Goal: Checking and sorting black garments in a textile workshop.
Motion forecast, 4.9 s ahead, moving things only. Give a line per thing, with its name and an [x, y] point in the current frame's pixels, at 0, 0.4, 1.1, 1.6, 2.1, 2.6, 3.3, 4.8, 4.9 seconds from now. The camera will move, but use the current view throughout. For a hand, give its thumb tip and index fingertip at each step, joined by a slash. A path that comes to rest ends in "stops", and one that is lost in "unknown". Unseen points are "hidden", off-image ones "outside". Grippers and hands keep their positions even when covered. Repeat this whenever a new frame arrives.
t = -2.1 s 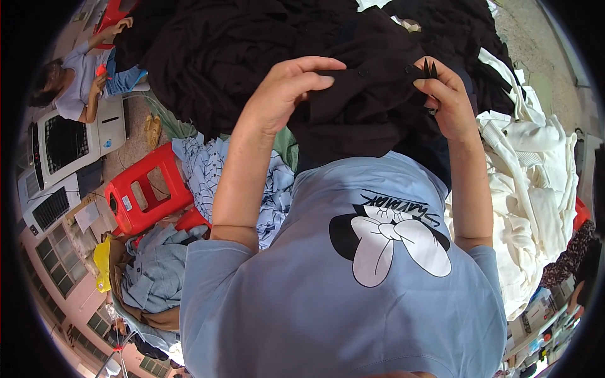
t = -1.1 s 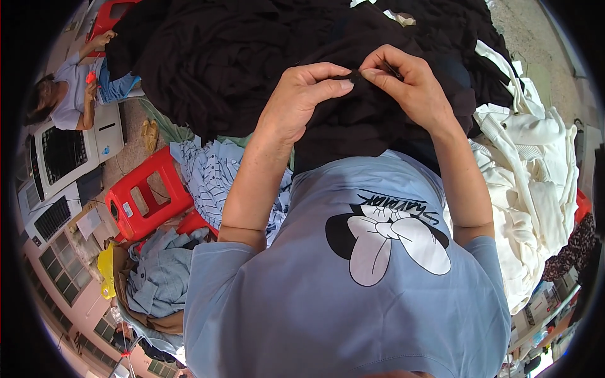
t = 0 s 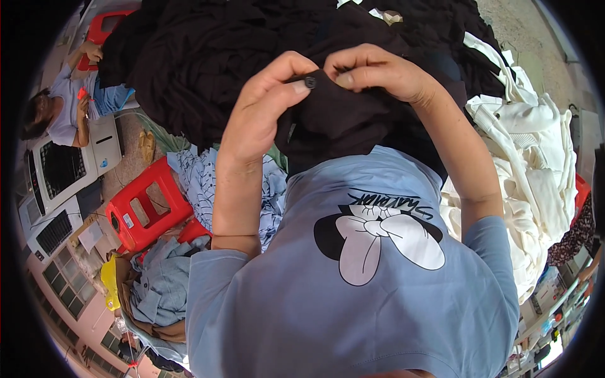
black thread snips: [342, 71] [396, 76] [390, 91] [385, 115] [377, 91] [372, 89] [373, 89] [360, 90] [359, 90]
black buttoned cardigan: [340, 104] [331, 100] [349, 95] [347, 83] [348, 80] [348, 80] [348, 80] [338, 80] [338, 80]
left hand: [301, 87]/[318, 82] [265, 80]/[274, 73] [332, 84]/[332, 93] [346, 90]/[357, 101] [350, 89]/[362, 98] unknown
right hand: [341, 85]/[332, 91] [377, 93]/[385, 83] [375, 94]/[372, 84] [379, 109]/[376, 96] [376, 99]/[380, 83] [378, 95]/[379, 83] [379, 95]/[380, 83] [363, 96]/[365, 84] [363, 97]/[365, 84]

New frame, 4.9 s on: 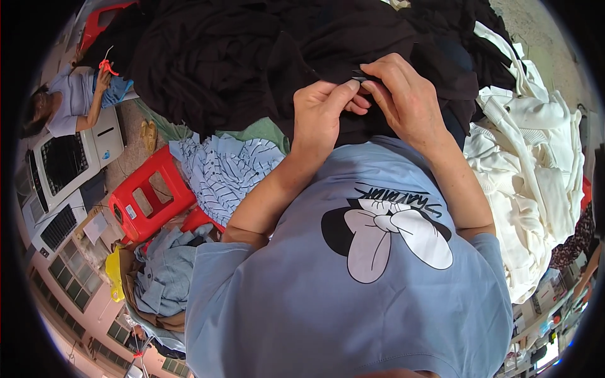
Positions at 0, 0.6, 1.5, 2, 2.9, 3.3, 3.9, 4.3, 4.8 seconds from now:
black thread snips: [365, 77] [388, 75] [379, 75] [384, 74] [399, 66] [370, 78] [367, 76] [368, 75] [420, 48]
left hand: [352, 83]/[365, 91] [357, 82]/[368, 90] [351, 74]/[361, 80] [351, 77]/[361, 82] [338, 73]/[352, 81] [346, 72]/[359, 80] [352, 74]/[366, 84] [352, 73]/[365, 83] [370, 123]/[370, 120]
right hand: [369, 84]/[371, 71] [374, 79]/[375, 67] [381, 86]/[379, 62] [386, 84]/[383, 67] [392, 72]/[393, 54] [377, 86]/[373, 62] [378, 87]/[373, 60] [380, 87]/[374, 62] [403, 43]/[413, 35]

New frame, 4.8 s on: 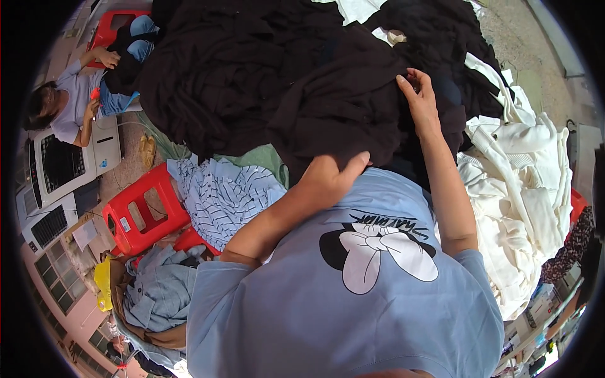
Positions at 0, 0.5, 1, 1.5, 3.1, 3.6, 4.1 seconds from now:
black thread snips: [413, 83] [381, 123] [406, 173] [439, 208] hidden hidden hidden
black buttoned cardigan: [345, 106] [338, 107] [342, 114] [368, 126] [125, 10] hidden hidden
black buttoned cardigan: hidden hidden hidden hidden [427, 39] [427, 39] [435, 72]
left hand: [365, 156]/[365, 153] [344, 150]/[345, 146] [338, 136]/[368, 143] [354, 142]/[368, 146] unknown
right hand: [397, 79]/[408, 70] [372, 124]/[369, 112] [392, 160]/[397, 159] [427, 189]/[430, 195] [430, 122]/[424, 118] [445, 111]/[449, 108] [408, 83]/[415, 67]

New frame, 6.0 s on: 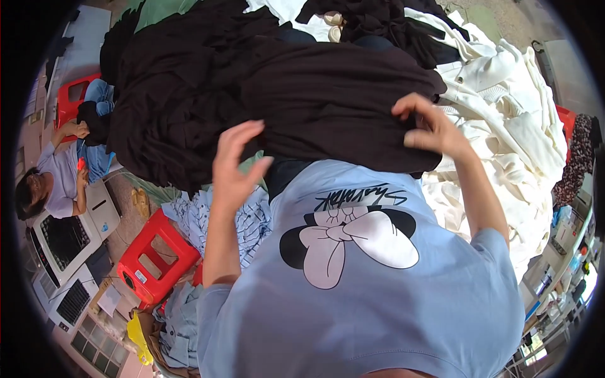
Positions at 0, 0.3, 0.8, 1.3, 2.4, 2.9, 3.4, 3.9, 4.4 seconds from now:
black thread snips: [417, 120] [446, 143] [434, 139] [418, 163] [398, 145] [427, 113] [370, 84] stops
black buttoned cardigan: [336, 104] [367, 102] [363, 105] [390, 111] [379, 98] [366, 92] [350, 92] stops
left hand: [264, 159]/[261, 132] [254, 115]/[275, 107] [254, 98]/[258, 81] [340, 110]/[359, 94] [346, 58]/[340, 74] [348, 69]/[347, 78] [354, 68]/[355, 79] stops
right hand: [405, 133]/[398, 107] [435, 157]/[433, 139] [415, 148]/[423, 129] [413, 180]/[412, 155] [399, 148]/[401, 132] [428, 107]/[429, 86] [367, 90]/[378, 84] [365, 90]/[374, 84] [364, 88]/[373, 81]

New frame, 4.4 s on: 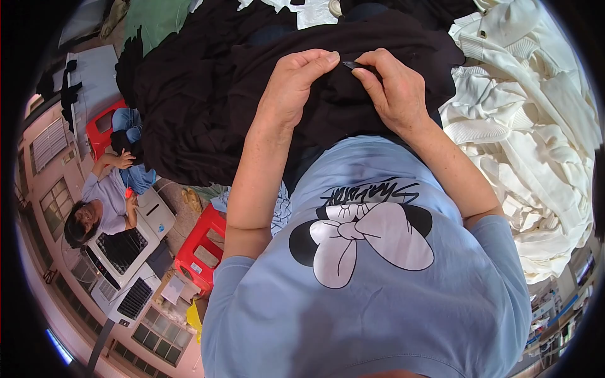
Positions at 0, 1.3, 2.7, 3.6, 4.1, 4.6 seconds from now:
black thread snips: [356, 66] [417, 54] [400, 68] [393, 66] [402, 66] [406, 80]
black buttoned cardigan: [336, 87] [361, 89] hidden [364, 89] stops
left hand: [335, 57]/[343, 61] [373, 62]/[368, 65] unknown
right hand: [356, 72]/[364, 63] [416, 61]/[415, 53] [402, 73]/[407, 67] [397, 72]/[402, 66] [399, 72]/[405, 62] [403, 84]/[397, 69]

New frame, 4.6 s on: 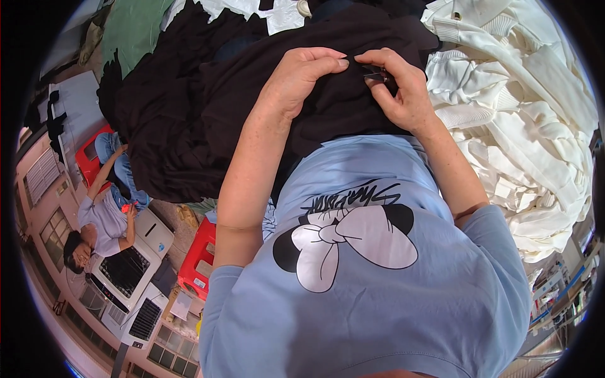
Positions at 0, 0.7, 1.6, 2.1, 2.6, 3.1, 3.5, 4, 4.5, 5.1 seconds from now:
black thread snips: [377, 76] [363, 62] [361, 63] [361, 63] [361, 64] [363, 62] [420, 59] [401, 57] [394, 58] [387, 55]
black buttoned cardigan: [336, 90] [335, 90] [336, 90] [337, 90] [336, 90] [337, 90] [360, 89] [356, 86] stops
left hand: [343, 64]/[348, 59] [342, 62]/[345, 57] [341, 64]/[346, 58] [342, 64]/[347, 59] [341, 64]/[346, 59] [342, 64]/[346, 59] [365, 54]/[355, 48] [380, 49]/[380, 50] [369, 43]/[372, 45] [371, 45]/[375, 47]
right hand: [374, 80]/[366, 65] [366, 66]/[373, 61] [364, 66]/[370, 61] [366, 66]/[371, 61] [363, 67]/[370, 62] [366, 67]/[372, 61] [403, 58]/[405, 48] [396, 63]/[400, 52] [389, 64]/[396, 54] [387, 63]/[392, 52]

